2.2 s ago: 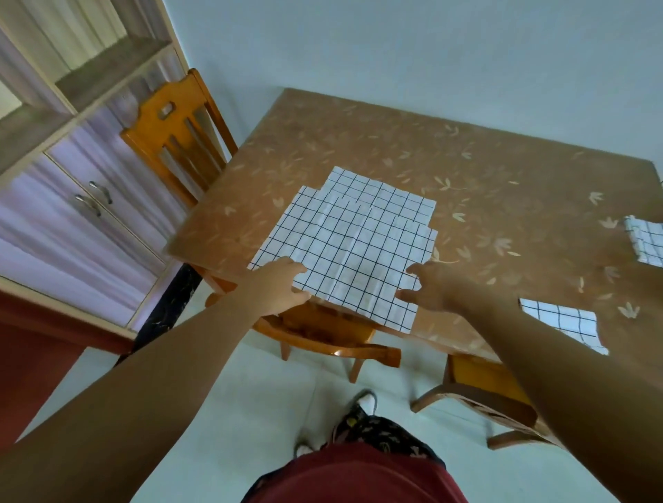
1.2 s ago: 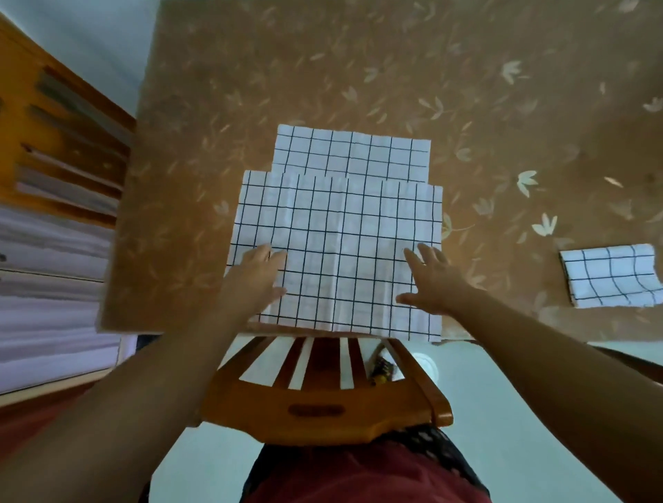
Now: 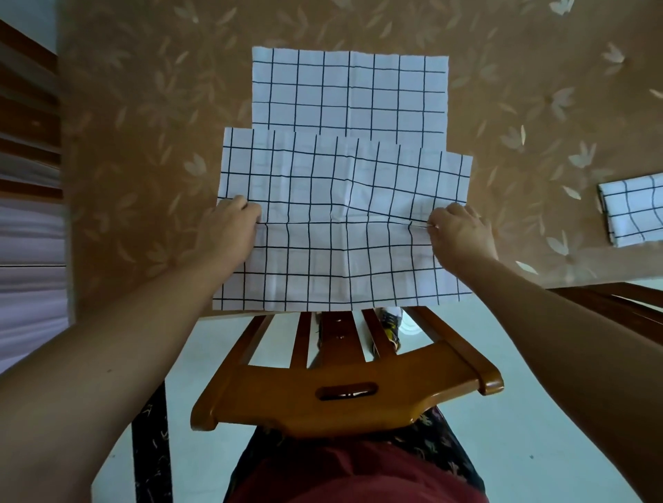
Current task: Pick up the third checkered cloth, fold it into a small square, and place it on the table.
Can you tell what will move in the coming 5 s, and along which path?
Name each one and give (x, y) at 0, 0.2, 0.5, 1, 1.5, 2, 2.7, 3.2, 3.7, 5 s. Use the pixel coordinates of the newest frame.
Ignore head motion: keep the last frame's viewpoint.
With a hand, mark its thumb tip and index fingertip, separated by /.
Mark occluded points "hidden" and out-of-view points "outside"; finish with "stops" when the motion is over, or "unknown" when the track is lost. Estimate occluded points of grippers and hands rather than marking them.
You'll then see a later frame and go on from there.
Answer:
white checkered cloth: (344, 221) (346, 222) (345, 209) (345, 146) (388, 149) (543, 197) hidden (395, 19) outside (317, 93)
left hand: (242, 227)/(250, 226) (244, 225)/(249, 222) (221, 192)/(224, 192) (158, 116)/(162, 123) (160, 117)/(162, 107) (519, 7)/(512, 15) unknown
right hand: (436, 224)/(436, 227) (444, 220)/(442, 225) (471, 187)/(467, 189) (547, 100)/(536, 107) (638, 105)/(631, 112) (601, 203)/(617, 114) (470, 256)/(454, 90) (517, 43)/(500, 86) (443, 102)/(427, 42) unknown

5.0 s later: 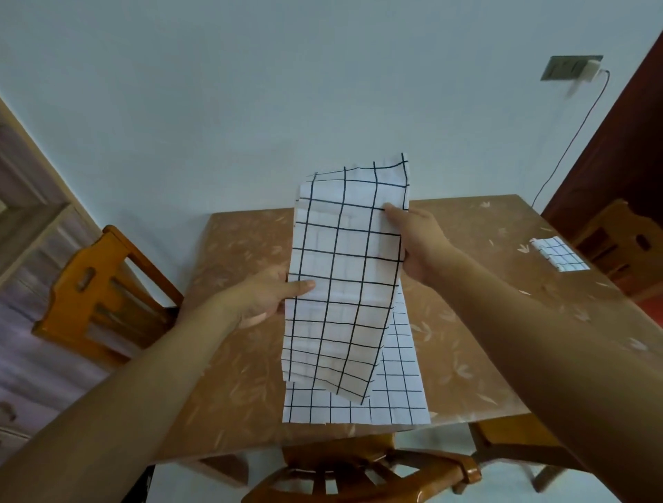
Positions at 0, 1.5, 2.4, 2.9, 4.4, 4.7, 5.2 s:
white checkered cloth: (344, 275) (326, 290) (337, 304) (311, 284) (306, 285) (305, 281) (335, 267)
left hand: (321, 280)/(320, 275) (299, 251)/(291, 254) (321, 252)/(314, 262) (287, 224)/(266, 246) (304, 239)/(318, 221) (271, 202)/(286, 201) (304, 258)/(302, 246)
right hand: (377, 197)/(378, 209) (368, 252)/(373, 260) (352, 278)/(364, 288) (379, 285)/(382, 289) (330, 280)/(336, 250) (328, 268)/(323, 267) (363, 241)/(373, 228)

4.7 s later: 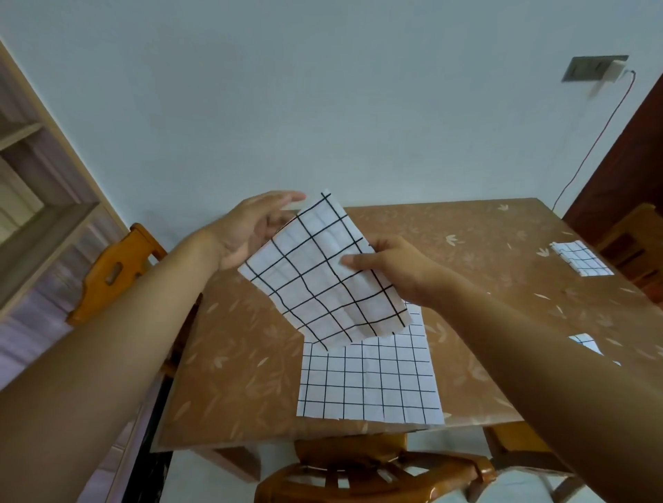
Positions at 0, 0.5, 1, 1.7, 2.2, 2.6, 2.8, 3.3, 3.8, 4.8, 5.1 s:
white checkered cloth: (323, 274) (352, 261) (355, 272) (396, 275) (335, 313) (224, 341) (142, 365) (83, 371) (158, 311) (242, 284) (244, 286)
left hand: (293, 197)/(306, 197) (322, 253)/(320, 241) (329, 260)/(328, 244) (364, 256)/(351, 244) (298, 323)/(307, 307) (189, 366)/(180, 331) (102, 393)/(94, 356) (44, 403)/(42, 363) (126, 326)/(126, 299) (217, 293)/(225, 276) (220, 298)/(228, 282)
right hand: (346, 261)/(340, 260) (379, 237)/(389, 225) (391, 261)/(389, 246) (432, 239)/(432, 235) (365, 302)/(352, 287) (263, 340)/(250, 319) (194, 359)/(180, 343) (133, 364)/(121, 344) (192, 314)/(189, 294) (266, 287)/(267, 277) (265, 293)/(265, 280)

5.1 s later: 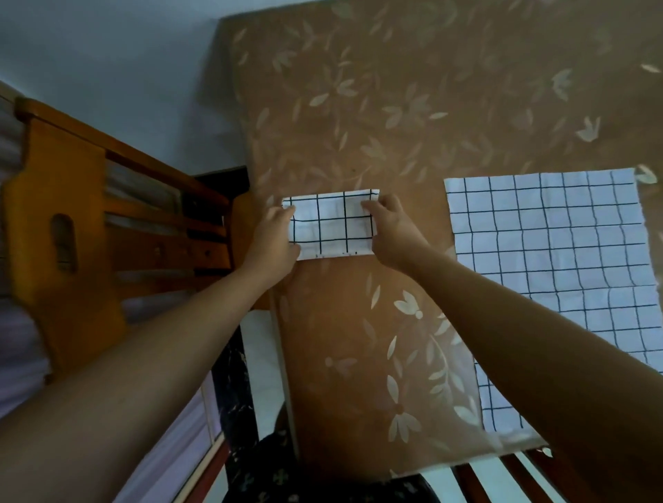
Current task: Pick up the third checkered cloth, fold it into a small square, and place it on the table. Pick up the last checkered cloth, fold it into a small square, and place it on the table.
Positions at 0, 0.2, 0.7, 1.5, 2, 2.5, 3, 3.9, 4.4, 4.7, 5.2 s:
left hand: (295, 252)/(292, 214) (296, 236)/(285, 205) (328, 234)/(312, 199) (322, 231)/(311, 198) (304, 258)/(295, 216) (295, 367)/(253, 308) outside/(232, 457) outside/(487, 495) (641, 427)/(589, 355) (608, 395)/(562, 335) (537, 331)/(516, 278)
right hand: (382, 240)/(366, 205) (377, 234)/(364, 200) (338, 227)/(347, 193) (332, 229)/(343, 193) (359, 250)/(368, 214) (409, 339)/(410, 278) outside/(447, 426) outside outside outside (625, 326)/(630, 268)

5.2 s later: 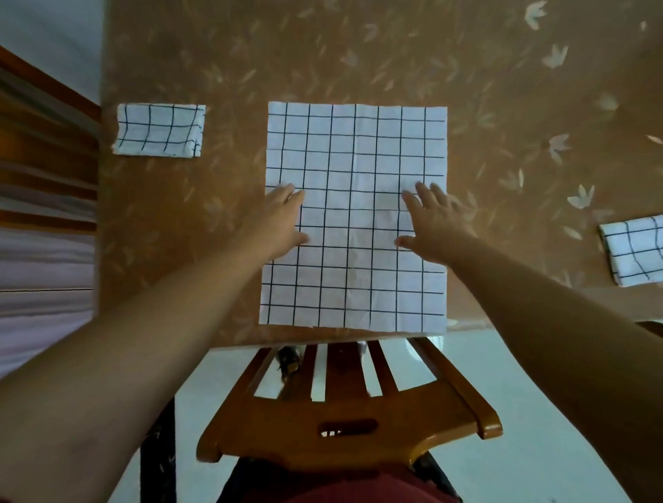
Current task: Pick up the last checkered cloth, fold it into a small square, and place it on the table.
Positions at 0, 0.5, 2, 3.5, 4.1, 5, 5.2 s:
white checkered cloth: (355, 213) (355, 213) (346, 211) (253, 287) (35, 341) outside (44, 244)
left hand: (310, 235)/(299, 186) (308, 238)/(302, 196) (304, 207)/(307, 195) (44, 258)/(15, 254) unknown
right hand: (394, 240)/(406, 188) (393, 233)/(404, 199) (410, 169)/(409, 168) (427, 242)/(421, 245) (103, 403)/(103, 282) unknown

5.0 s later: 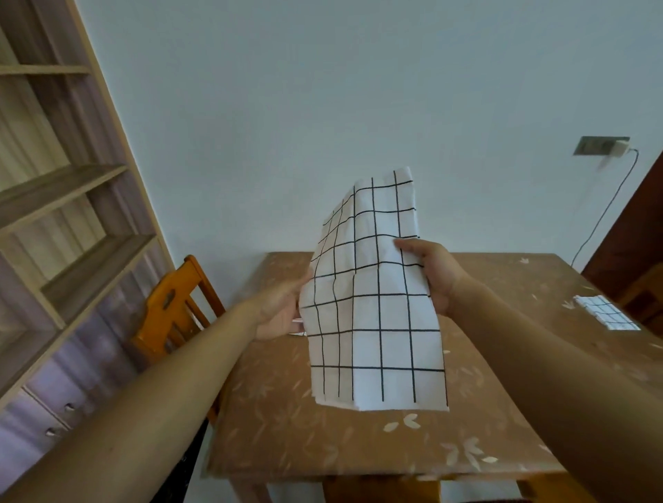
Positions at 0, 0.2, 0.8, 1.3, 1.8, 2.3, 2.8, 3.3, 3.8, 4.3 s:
white checkered cloth: (371, 296) (370, 299) (371, 296) (371, 297) (364, 295) (356, 313) (363, 303) (347, 315) (340, 285) (361, 280)
left hand: (316, 272)/(330, 288) (329, 272)/(322, 266) (324, 261)/(321, 263) (330, 266)/(330, 256) (322, 251)/(321, 250) (321, 255)/(320, 257) (365, 245)/(364, 247) (352, 239)/(347, 245) (296, 218)/(295, 227) (297, 232)/(301, 241)
right hand: (395, 247)/(379, 254) (409, 251)/(398, 254) (425, 267)/(426, 268) (421, 284)/(418, 272) (425, 278)/(432, 284) (420, 295)/(421, 298) (373, 292)/(383, 296) (359, 270)/(374, 287) (408, 265)/(401, 272) (435, 230)/(432, 238)

